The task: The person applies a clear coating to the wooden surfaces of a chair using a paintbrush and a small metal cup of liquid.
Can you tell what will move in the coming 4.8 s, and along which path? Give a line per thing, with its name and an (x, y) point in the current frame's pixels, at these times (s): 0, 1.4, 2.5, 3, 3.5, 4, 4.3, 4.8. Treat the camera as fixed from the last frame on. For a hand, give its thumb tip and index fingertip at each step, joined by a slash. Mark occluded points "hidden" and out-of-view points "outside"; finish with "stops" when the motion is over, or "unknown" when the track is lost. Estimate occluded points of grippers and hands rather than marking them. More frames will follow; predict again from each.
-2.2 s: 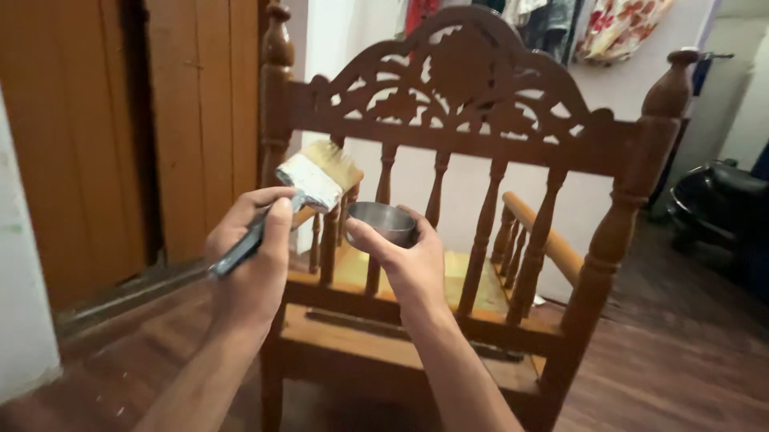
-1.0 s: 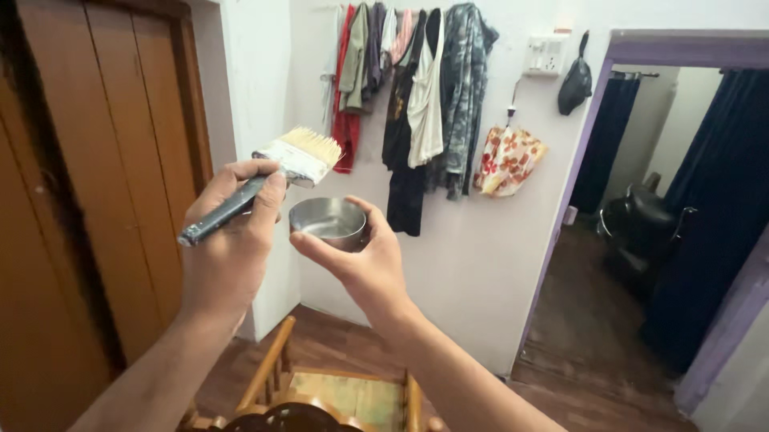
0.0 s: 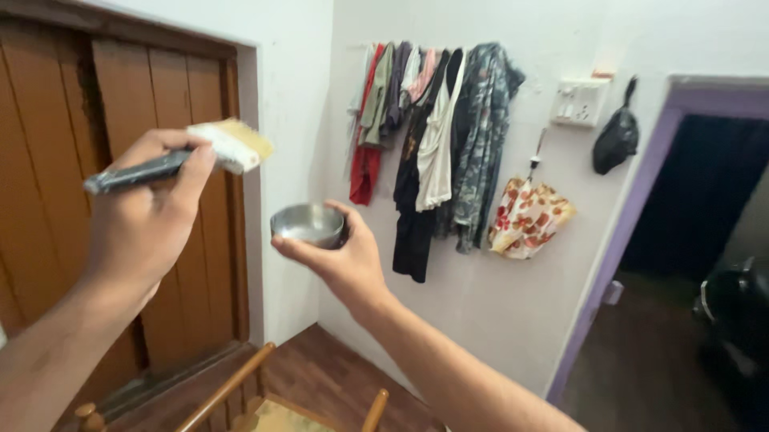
paintbrush with black handle: (190, 160) (249, 76) (167, 41) (164, 32) (155, 35) (137, 34) (111, 28) (30, 15)
small metal cup: (308, 228) (247, 104) (142, 66) (108, 57) (99, 60) (66, 57) (29, 55) outside
left hand: (210, 151)/(210, 149) (255, 80)/(249, 72) (174, 43)/(160, 35) (168, 35)/(156, 29) (155, 34)/(145, 30) (136, 32)/(126, 29) (108, 25)/(98, 22) (27, 11)/(13, 8)
right hand: (280, 244)/(320, 208) (250, 105)/(240, 96) (156, 68)/(121, 53) (127, 64)/(84, 43) (123, 68)/(74, 47) (93, 64)/(35, 42) (59, 63)/outside outside

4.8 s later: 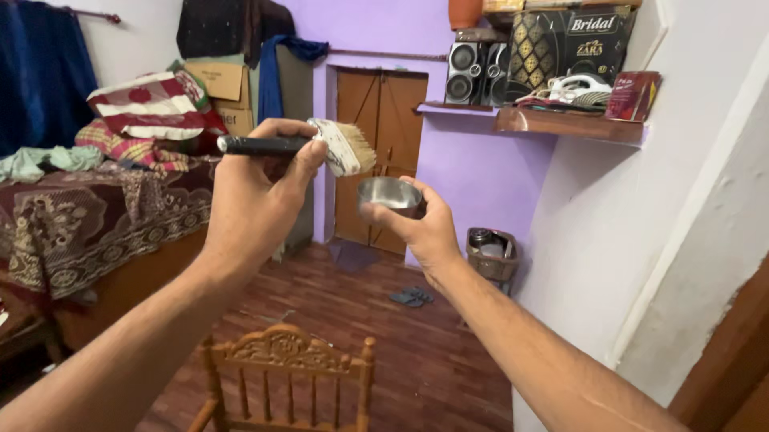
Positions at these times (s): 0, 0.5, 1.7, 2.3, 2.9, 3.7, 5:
paintbrush with black handle: (303, 146) (388, 124) (373, 146) (356, 266) (350, 407) outside outside
small metal cup: (390, 199) (418, 168) (366, 170) (348, 270) (341, 394) (347, 427) (355, 396)
left hand: (324, 143)/(321, 136) (402, 125)/(394, 121) (380, 144)/(373, 141) (361, 264)/(354, 260) (353, 401)/(347, 400) outside (331, 430)/(328, 426)
right hand: (375, 208)/(397, 179) (414, 176)/(417, 156) (368, 176)/(356, 158) (352, 279)/(337, 255) (346, 410)/(332, 378) outside/(338, 413) (354, 407)/(348, 383)

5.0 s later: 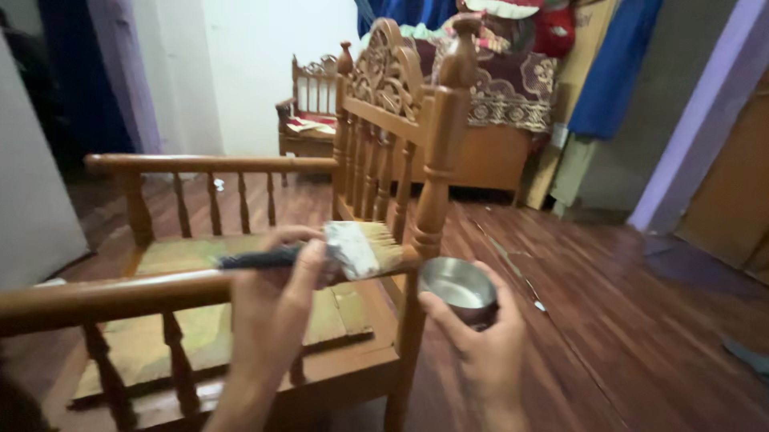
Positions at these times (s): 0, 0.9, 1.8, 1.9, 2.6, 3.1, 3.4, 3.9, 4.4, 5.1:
paintbrush with black handle: (315, 254) (341, 181) (367, 195) (338, 196) (334, 206) (336, 206) (339, 203) (372, 195) (357, 198) (344, 223)
small metal cup: (457, 292) (481, 284) (447, 240) (444, 240) (416, 249) (422, 225) (452, 236) (490, 239) (481, 234) (470, 239)
left hand: (318, 248)/(324, 240) (334, 198)/(343, 186) (359, 195)/(369, 185) (327, 195)/(342, 184) (322, 216)/(334, 198) (332, 216)/(344, 197) (336, 214)/(344, 194) (367, 203)/(379, 193) (346, 211)/(359, 193) (336, 234)/(349, 220)
right hand: (428, 298)/(468, 262) (456, 285)/(498, 262) (414, 241)/(466, 212) (411, 245)/(464, 213) (386, 254)/(439, 222) (394, 219)/(429, 202) (428, 231)/(462, 210) (467, 238)/(498, 211) (454, 238)/(499, 208) (444, 242)/(487, 212)

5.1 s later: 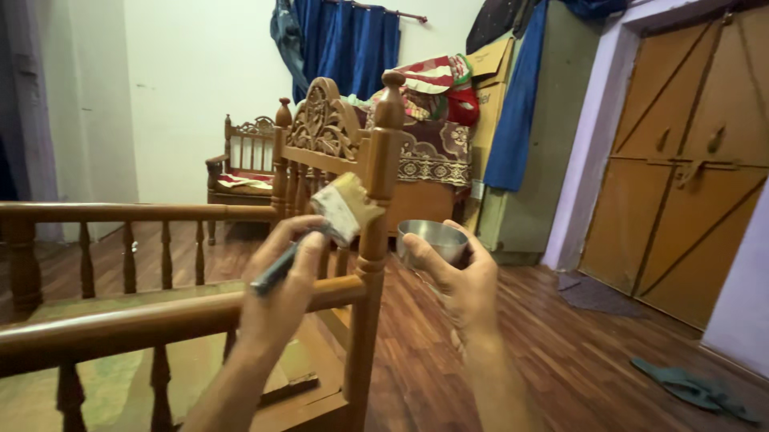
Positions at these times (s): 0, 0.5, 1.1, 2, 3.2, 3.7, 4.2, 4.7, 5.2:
paintbrush with black handle: (320, 234) (317, 271) (315, 283) (281, 252) (278, 266) (259, 265) (279, 277) (276, 291) (207, 243)
small metal cup: (431, 244) (421, 252) (407, 256) (394, 261) (388, 263) (392, 261) (405, 260) (405, 258) (372, 265)
left hand: (313, 244)/(324, 231) (318, 267)/(331, 267) (326, 276)/(321, 271) (291, 237)/(288, 252) (285, 251)/(276, 279) (265, 246)/(261, 282) (289, 277)/(289, 283) (292, 302)/(282, 302) (220, 229)/(204, 270)
right hand: (412, 242)/(441, 223) (402, 251)/(430, 230) (387, 258)/(417, 235) (375, 267)/(401, 239) (367, 267)/(395, 240) (372, 263)/(398, 236) (387, 264)/(413, 240) (386, 261)/(416, 237) (353, 270)/(380, 241)

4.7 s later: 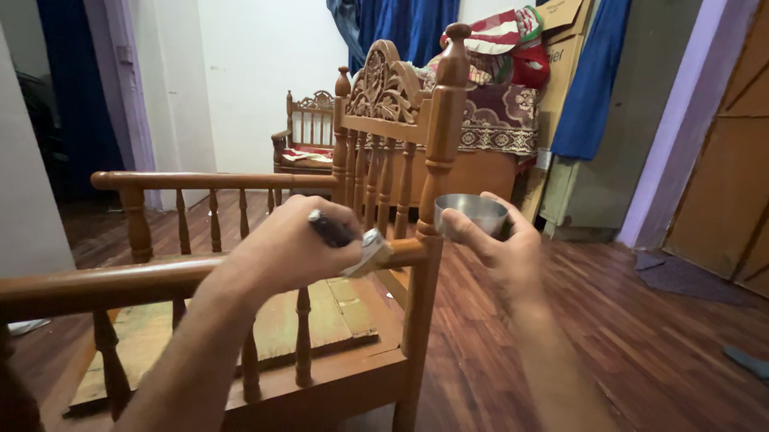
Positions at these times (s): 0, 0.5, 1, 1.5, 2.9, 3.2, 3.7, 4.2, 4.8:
paintbrush with black handle: (351, 241) (291, 196) (290, 203) (230, 204) (198, 220) (199, 223) (149, 214) (186, 223) (159, 221)
small metal cup: (470, 217) (438, 223) (407, 223) (367, 239) (367, 239) (356, 237) (355, 238) (338, 240) (329, 241)
left hand: (365, 251)/(356, 251) (302, 183)/(289, 220) (299, 185)/(295, 221) (240, 181)/(234, 212) (206, 190)/(189, 195) (197, 202)/(187, 208) (153, 187)/(134, 193) (190, 192)/(187, 207) (168, 198)/(167, 212)
right hand: (452, 218)/(481, 198) (421, 226)/(445, 201) (386, 232)/(416, 201) (346, 250)/(376, 214) (347, 247)/(373, 212) (333, 248)/(363, 211) (333, 248)/(364, 210) (314, 253)/(346, 214) (307, 253)/(333, 218)

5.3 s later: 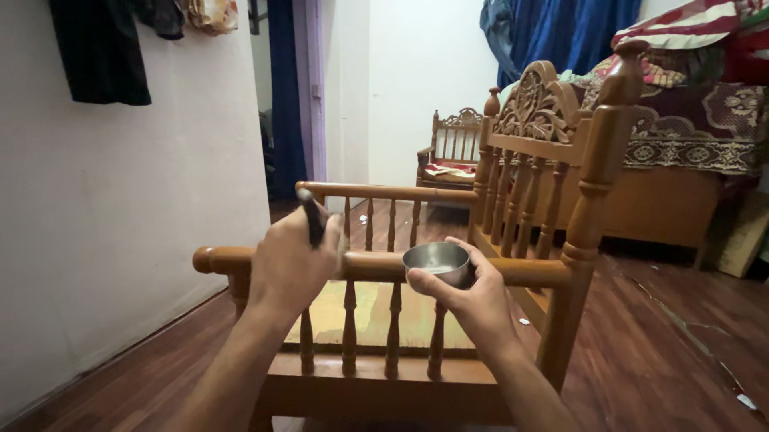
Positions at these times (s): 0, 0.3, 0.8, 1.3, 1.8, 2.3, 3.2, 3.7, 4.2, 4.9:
paintbrush with black handle: (321, 230) (286, 232) (293, 226) (232, 235) (159, 234) (211, 242) (187, 256) (172, 258) (253, 278) (274, 349)
small metal cup: (436, 265) (430, 250) (423, 249) (418, 244) (410, 242) (400, 241) (398, 245) (406, 242) (412, 240) (382, 277)
left hand: (334, 218)/(326, 229) (293, 210)/(288, 224) (298, 205)/(299, 217) (240, 218)/(243, 236) (164, 214)/(160, 228) (212, 226)/(214, 232) (197, 244)/(184, 245) (167, 240)/(158, 246) (256, 271)/(263, 269) (275, 374)/(281, 362)
right hand: (415, 276)/(446, 243) (410, 259)/(439, 228) (401, 262)/(435, 228) (395, 252)/(428, 221) (385, 255)/(424, 222) (375, 254)/(411, 220) (373, 255)/(411, 219) (380, 254)/(416, 221) (389, 249)/(422, 216) (355, 293)/(396, 254)

